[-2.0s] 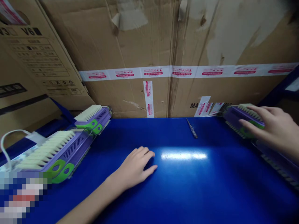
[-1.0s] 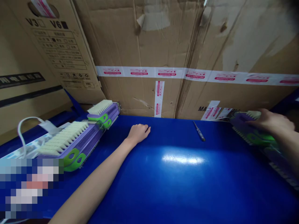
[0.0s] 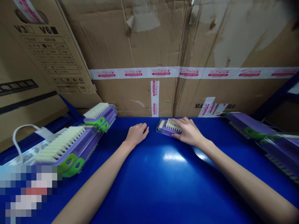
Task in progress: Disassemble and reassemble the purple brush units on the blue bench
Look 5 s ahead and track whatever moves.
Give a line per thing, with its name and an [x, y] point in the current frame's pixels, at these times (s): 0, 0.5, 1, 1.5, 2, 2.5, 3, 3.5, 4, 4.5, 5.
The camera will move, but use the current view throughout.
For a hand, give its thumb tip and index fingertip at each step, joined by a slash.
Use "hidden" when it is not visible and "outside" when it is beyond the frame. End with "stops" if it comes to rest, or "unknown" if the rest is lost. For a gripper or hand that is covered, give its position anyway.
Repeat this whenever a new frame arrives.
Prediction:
clear plastic cap: [160, 126] [156, 128] [156, 129] [152, 130] [152, 132] [153, 132] [149, 130] [149, 130] [144, 127] [146, 124] [144, 120]
small white and green brush insert: [162, 124] [157, 126] [156, 127] [153, 130] [153, 132] [153, 132] [155, 128] [155, 125] [156, 125] [162, 119] [176, 139]
left hand: [148, 128]/[145, 130] [159, 138]/[156, 129] [159, 137]/[157, 127] [158, 138]/[156, 119] [159, 138]/[158, 123] [159, 138]/[158, 123] [156, 136]/[152, 120] [155, 133]/[152, 123] [147, 127]/[146, 121] [148, 128]/[145, 118] [161, 138]/[158, 122]
right hand: [173, 133]/[170, 119] [174, 135]/[179, 114] [175, 135]/[181, 115] [173, 137]/[178, 117] [173, 136]/[177, 118] [174, 136]/[176, 119] [174, 135]/[178, 117] [174, 135]/[180, 115] [174, 134]/[180, 115] [178, 128]/[185, 116] [176, 131]/[178, 120]

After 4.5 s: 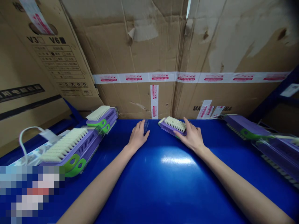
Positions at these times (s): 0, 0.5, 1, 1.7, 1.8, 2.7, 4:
purple scrub brush with white bristles: [173, 127] [166, 129] [166, 129] [165, 126] [165, 126] [161, 128] [159, 126]
small screwdriver: [195, 131] [195, 131] [195, 131] [195, 131] [195, 131] [195, 131] [189, 123]
small white and green brush insert: [162, 121] [175, 140] [169, 140] [174, 134] [174, 134] [176, 127] [174, 126]
left hand: [148, 130]/[145, 120] [160, 139]/[158, 124] [159, 138]/[157, 124] [151, 131]/[147, 121] [149, 130]/[145, 122] [156, 137]/[155, 122] [155, 134]/[154, 122]
right hand: [177, 130]/[183, 118] [174, 132]/[177, 122] [165, 142]/[172, 125] [171, 135]/[177, 121] [170, 135]/[177, 122] [178, 133]/[172, 122] [189, 124]/[186, 121]

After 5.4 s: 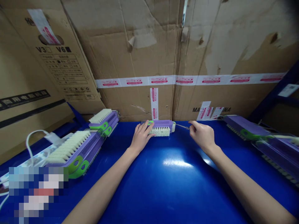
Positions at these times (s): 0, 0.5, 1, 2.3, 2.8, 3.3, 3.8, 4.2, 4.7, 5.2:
purple scrub brush with white bristles: [160, 128] [160, 128] [160, 128] [160, 129] [160, 128] [160, 128] [159, 127] [158, 129] [161, 127] [167, 125]
small white and green brush insert: [173, 127] [173, 127] [173, 127] [173, 126] [173, 125] [173, 125] [173, 125] [174, 125] [180, 123] [184, 120]
left hand: [154, 134]/[154, 124] [153, 133]/[154, 124] [152, 131]/[154, 124] [161, 124]/[160, 119] [174, 125]/[172, 121] [174, 125]/[173, 121] [174, 125]/[173, 121] [177, 125]/[173, 122] [182, 124]/[179, 121] [187, 121]/[184, 118]
right hand: [193, 126]/[189, 123] [185, 127]/[185, 123] [185, 127]/[186, 124] [184, 128]/[184, 123] [183, 128]/[183, 123] [181, 131]/[181, 122] [183, 130]/[181, 123] [187, 128]/[185, 122] [189, 130]/[189, 125] [189, 131]/[189, 126]

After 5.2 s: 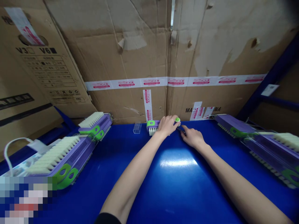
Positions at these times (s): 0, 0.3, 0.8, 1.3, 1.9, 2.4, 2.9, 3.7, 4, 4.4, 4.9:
small screwdriver: [183, 132] [183, 132] [182, 131] [182, 131] [179, 127] [172, 131] [175, 127] [179, 128] stops
small white and green brush insert: [177, 121] [178, 117] [162, 118] [145, 127] [152, 132] [153, 132] [151, 131] [151, 133] [156, 133] [161, 138] [165, 136]
left hand: [180, 122]/[178, 118] [180, 118]/[178, 113] [164, 120]/[164, 113] [146, 130]/[146, 124] [152, 135]/[155, 131] [152, 134]/[156, 130] [152, 134]/[154, 130] [153, 138]/[151, 125] [157, 140]/[156, 130] [162, 144]/[162, 134] [145, 132]/[144, 123]
right hand: [183, 132]/[183, 127] [182, 132]/[183, 127] [182, 132]/[183, 127] [182, 132]/[183, 127] [179, 130]/[176, 122] [172, 134]/[167, 125] [177, 131]/[175, 121] [180, 128]/[180, 123] [165, 137]/[164, 129] [163, 140]/[161, 131] [165, 138]/[164, 129]

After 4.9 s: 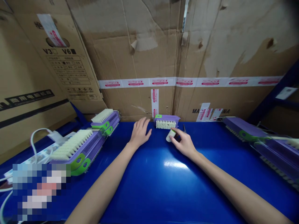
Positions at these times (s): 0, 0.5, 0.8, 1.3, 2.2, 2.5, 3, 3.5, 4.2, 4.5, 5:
clear plastic cap: [143, 126] [148, 129] [163, 135] [168, 138] stops
left hand: [151, 130]/[151, 121] [153, 134]/[153, 128] [166, 144]/[163, 135] [170, 147]/[168, 137] [168, 143]/[167, 135] [167, 142]/[167, 136] [167, 141]/[165, 134] stops

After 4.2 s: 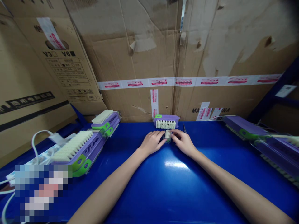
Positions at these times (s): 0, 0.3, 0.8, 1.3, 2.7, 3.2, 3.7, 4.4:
left hand: [166, 140]/[165, 133] [166, 140]/[164, 133] [166, 140]/[164, 133] [166, 139]/[165, 133] [153, 127]/[156, 116] [153, 126]/[157, 116] [155, 127]/[157, 118] [156, 128]/[158, 120]
right hand: [171, 134]/[168, 131] [172, 133]/[170, 130] [173, 133]/[170, 130] [174, 133]/[170, 130] [180, 130]/[176, 127] [179, 131]/[176, 127] [179, 132]/[175, 127] [179, 131]/[176, 123]

